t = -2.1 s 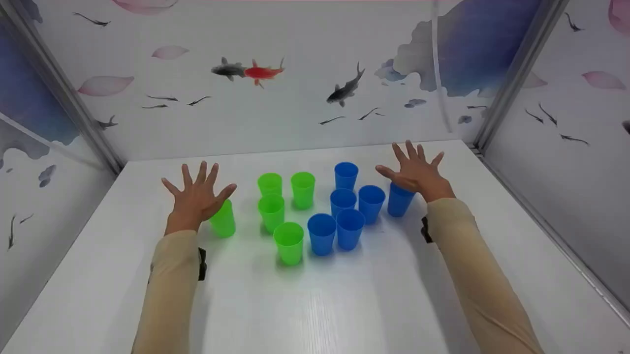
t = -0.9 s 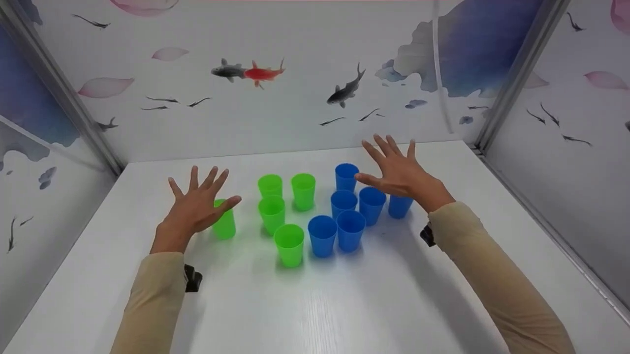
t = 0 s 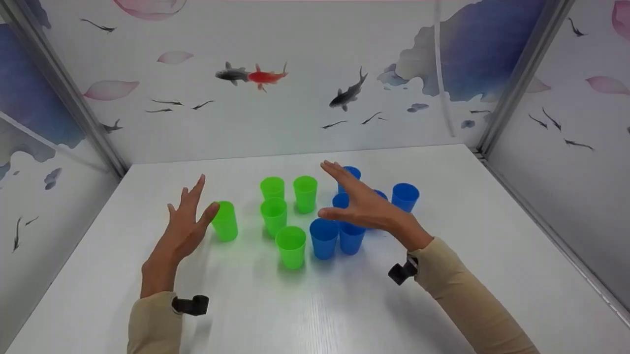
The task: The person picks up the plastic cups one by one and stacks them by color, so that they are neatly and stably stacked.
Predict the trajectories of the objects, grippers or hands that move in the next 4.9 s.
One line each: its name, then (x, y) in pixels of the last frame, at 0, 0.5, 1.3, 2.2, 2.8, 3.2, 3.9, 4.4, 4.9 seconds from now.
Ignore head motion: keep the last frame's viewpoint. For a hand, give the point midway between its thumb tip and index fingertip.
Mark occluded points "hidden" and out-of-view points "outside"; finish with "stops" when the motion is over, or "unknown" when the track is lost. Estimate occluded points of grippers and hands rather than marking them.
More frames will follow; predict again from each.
green plastic cup: (291, 248) (291, 248) (291, 248) (291, 248) (289, 247) (286, 249) (279, 247) (266, 223) (240, 200)
left hand: (218, 192) (217, 198) (222, 205) (226, 206) stops
right hand: (325, 188) (319, 192) (294, 221) (290, 232) (290, 235) (289, 239) (280, 235) (266, 212) (240, 192)

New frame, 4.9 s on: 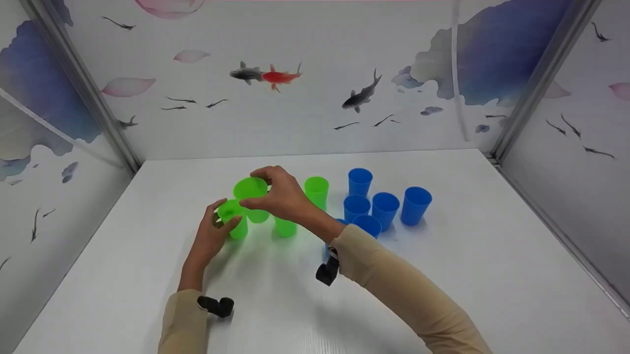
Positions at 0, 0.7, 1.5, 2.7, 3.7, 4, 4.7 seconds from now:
green plastic cup: (252, 199) (230, 187) (227, 203) (232, 211) stops
right hand: (253, 191) (232, 177) (228, 194) (249, 199) (285, 202) (289, 206) (290, 207)

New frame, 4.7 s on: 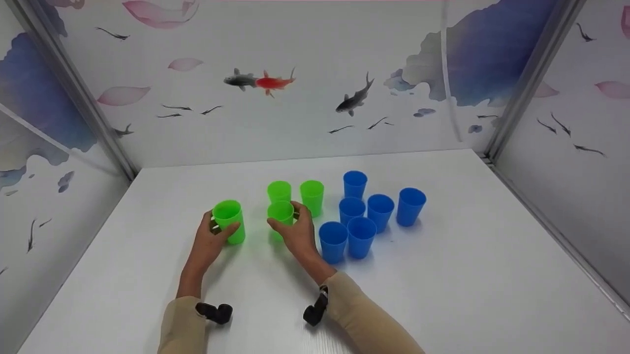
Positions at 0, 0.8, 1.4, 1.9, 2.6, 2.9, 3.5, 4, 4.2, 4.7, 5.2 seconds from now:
green plastic cup: (281, 218) (268, 209) (249, 186) (230, 186) (227, 201) (226, 210) stops
right hand: (286, 210) (274, 196) (253, 176) (234, 174) (232, 190) (232, 196) (254, 169) (289, 158) (301, 158) (312, 171) (313, 181)

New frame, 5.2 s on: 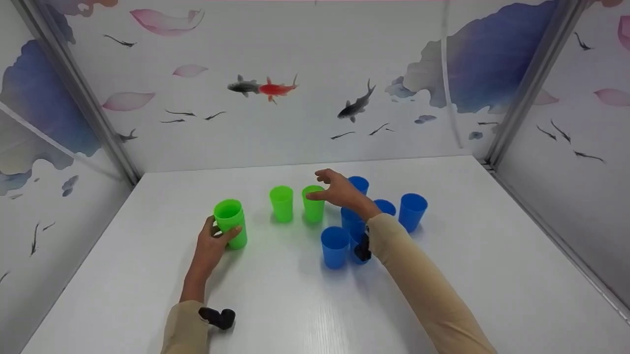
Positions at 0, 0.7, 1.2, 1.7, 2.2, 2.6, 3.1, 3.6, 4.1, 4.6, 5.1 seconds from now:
green plastic cup: (313, 205) (313, 205) (314, 202) (307, 189) (278, 187) (251, 184) (229, 186) (227, 198) (228, 211) stops
right hand: (315, 186) (319, 195) (319, 193) (310, 183) (280, 180) (255, 177) (234, 179) (231, 191) (232, 207) (245, 189) (270, 171)

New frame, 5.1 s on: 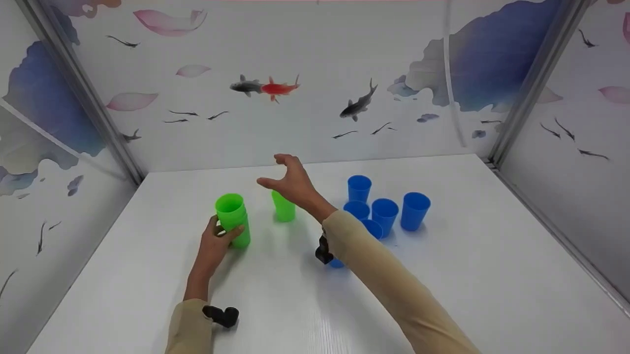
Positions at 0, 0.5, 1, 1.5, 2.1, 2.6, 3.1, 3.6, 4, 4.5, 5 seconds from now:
green plastic cup: (283, 207) (283, 207) (283, 207) (283, 207) (283, 207) (282, 199) (281, 194) (267, 174) (239, 161) (222, 179) (228, 192)
right hand: (272, 170) (283, 174) (287, 177) (289, 188) (290, 193) (287, 196) (286, 189) (272, 166) (243, 154) (226, 170) (232, 184)

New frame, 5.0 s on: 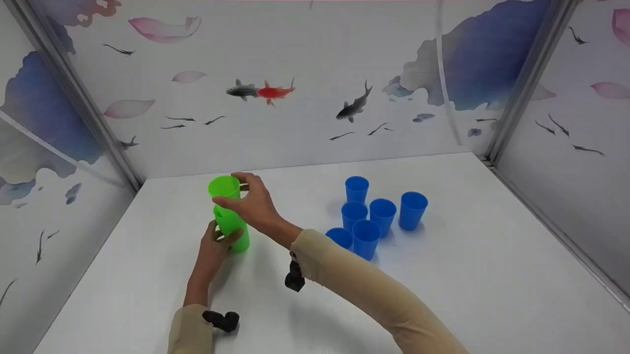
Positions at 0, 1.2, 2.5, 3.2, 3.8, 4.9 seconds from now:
green plastic cup: (225, 196) (227, 209) stops
left hand: (240, 221) (240, 224) (239, 224) (230, 219) (200, 197) (278, 209)
right hand: (229, 188) (295, 183) (425, 175) (419, 192) (416, 195) (413, 201)

